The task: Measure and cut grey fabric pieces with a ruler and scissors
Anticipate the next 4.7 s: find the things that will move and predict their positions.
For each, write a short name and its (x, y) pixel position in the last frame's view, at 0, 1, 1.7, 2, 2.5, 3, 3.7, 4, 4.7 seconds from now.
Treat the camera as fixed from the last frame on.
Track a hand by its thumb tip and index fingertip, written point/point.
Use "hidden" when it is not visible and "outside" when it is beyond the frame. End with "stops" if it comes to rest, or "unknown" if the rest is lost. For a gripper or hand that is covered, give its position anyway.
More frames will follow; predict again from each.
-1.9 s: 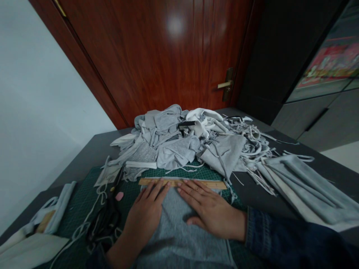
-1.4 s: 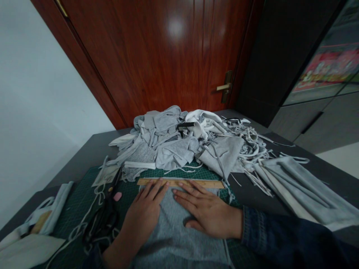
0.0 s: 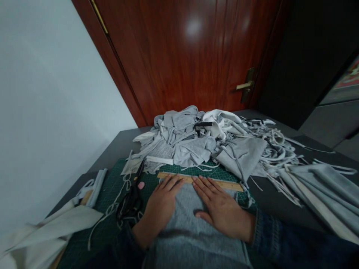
wooden ruler: (200, 182) (199, 178) (193, 177) (192, 177) (194, 177) (196, 177) stops
pink tailor's chalk: (141, 185) (175, 166) (232, 176) (233, 176) (227, 175) (214, 174) (210, 173) (207, 174) (199, 173)
left hand: (167, 192)/(181, 178) (177, 167)/(175, 166) (233, 176)/(234, 177) (233, 177)/(234, 179) (227, 175)/(227, 176) (215, 174)/(214, 175) (212, 174)/(211, 175) (206, 173)/(205, 175) (199, 172)/(199, 173)

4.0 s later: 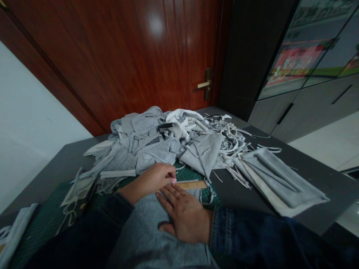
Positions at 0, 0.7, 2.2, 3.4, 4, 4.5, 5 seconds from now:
pink tailor's chalk: (173, 181) (165, 181) (130, 187) (94, 219) stops
black tailor's scissors: (87, 204) (87, 204) hidden (74, 224) (64, 229) (101, 190) (94, 193)
left hand: (172, 180)/(172, 182) (165, 180)/(165, 183) (134, 186)/(131, 189) (76, 241)/(73, 242) (66, 239)/(76, 224) (99, 204)/(106, 192) (81, 214)/(93, 193)
right hand: (157, 231)/(157, 196) (157, 231)/(157, 196) (163, 229)/(156, 199) (165, 229)/(157, 201) (167, 205)/(156, 193) (163, 209)/(154, 195) (162, 210)/(153, 196)

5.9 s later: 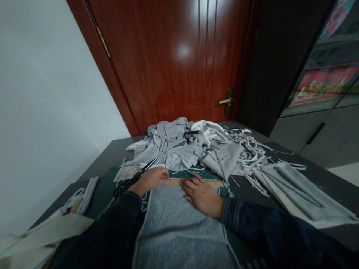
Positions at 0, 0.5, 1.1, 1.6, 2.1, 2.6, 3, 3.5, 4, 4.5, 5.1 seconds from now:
wooden ruler: (185, 182) (185, 181) (181, 181) (183, 183) (183, 184) (183, 183) (184, 183) (184, 171) (159, 205) (165, 205) (170, 200)
flat grey fabric piece: (182, 232) (186, 230) (201, 235) (195, 232) (194, 233) (195, 231) (197, 231) (220, 197) (203, 217) (198, 215) (207, 218)
crumpled grey fabric scrap: (182, 157) (182, 157) (182, 157) (182, 157) (182, 157) (182, 157) (182, 157) (182, 157) (182, 157) (183, 153) (184, 148)
left hand: (165, 182)/(167, 180) (189, 257)/(199, 242) (205, 218)/(212, 213) (167, 186)/(170, 181) (165, 188)/(167, 184) (165, 191)/(167, 186) (165, 192)/(168, 187) (189, 176)/(186, 175) (162, 214)/(156, 218) (164, 218)/(158, 222) (172, 208)/(166, 212)
right hand: (184, 198)/(178, 185) (185, 198)/(178, 185) (186, 192)/(176, 185) (183, 196)/(176, 189) (184, 198)/(176, 191) (189, 182)/(185, 174) (194, 185)/(192, 180) (189, 140)/(189, 141) (181, 171)/(175, 169) unknown

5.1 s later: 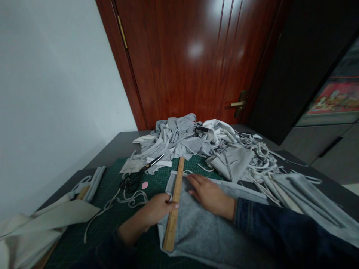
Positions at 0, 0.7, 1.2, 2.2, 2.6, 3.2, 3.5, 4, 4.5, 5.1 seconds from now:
wooden ruler: (176, 197) (173, 200) (168, 191) (169, 193) stops
flat grey fabric piece: (213, 220) (213, 215) (209, 213) stops
left hand: (178, 205)/(172, 209) (168, 203)/(164, 207) (169, 190)/(170, 184) (167, 197)/(170, 195) (168, 197)/(169, 193) (169, 198)/(172, 187) (168, 198)/(170, 191) (163, 195)/(166, 195) (164, 198)/(169, 197) (166, 196)/(169, 196)
right hand: (191, 190)/(186, 177) (185, 184)/(178, 173) (182, 177)/(177, 166) (181, 177)/(178, 167) (181, 177)/(178, 165) (181, 177)/(176, 164) (181, 177)/(176, 165) (181, 177)/(177, 161) (182, 177)/(179, 157) (181, 177)/(173, 169)

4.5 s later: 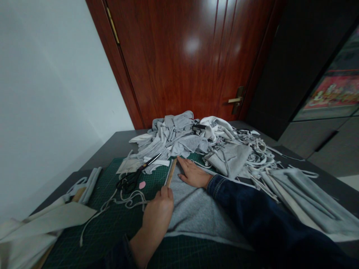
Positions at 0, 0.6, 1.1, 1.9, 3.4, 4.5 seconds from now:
wooden ruler: (165, 193) (166, 195) (164, 206) stops
left hand: (161, 198)/(167, 196) (163, 196)/(166, 196) (151, 224)/(153, 223) (146, 263)/(157, 238) (152, 255)/(163, 224) (134, 186)/(138, 171)
right hand: (179, 176)/(176, 156) (179, 176)/(170, 168) (180, 176)/(171, 169) (180, 176)/(172, 169) (180, 176)/(171, 168) (171, 209)/(162, 196)

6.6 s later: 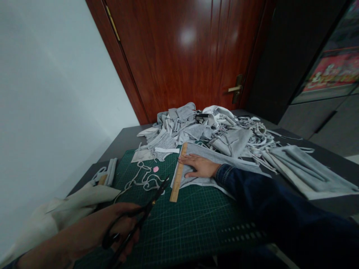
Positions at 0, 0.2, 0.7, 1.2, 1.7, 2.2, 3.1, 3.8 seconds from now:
black tailor's scissors: (145, 213) (146, 219) (149, 236) (152, 232) (153, 231) (157, 230) (159, 230) (159, 226)

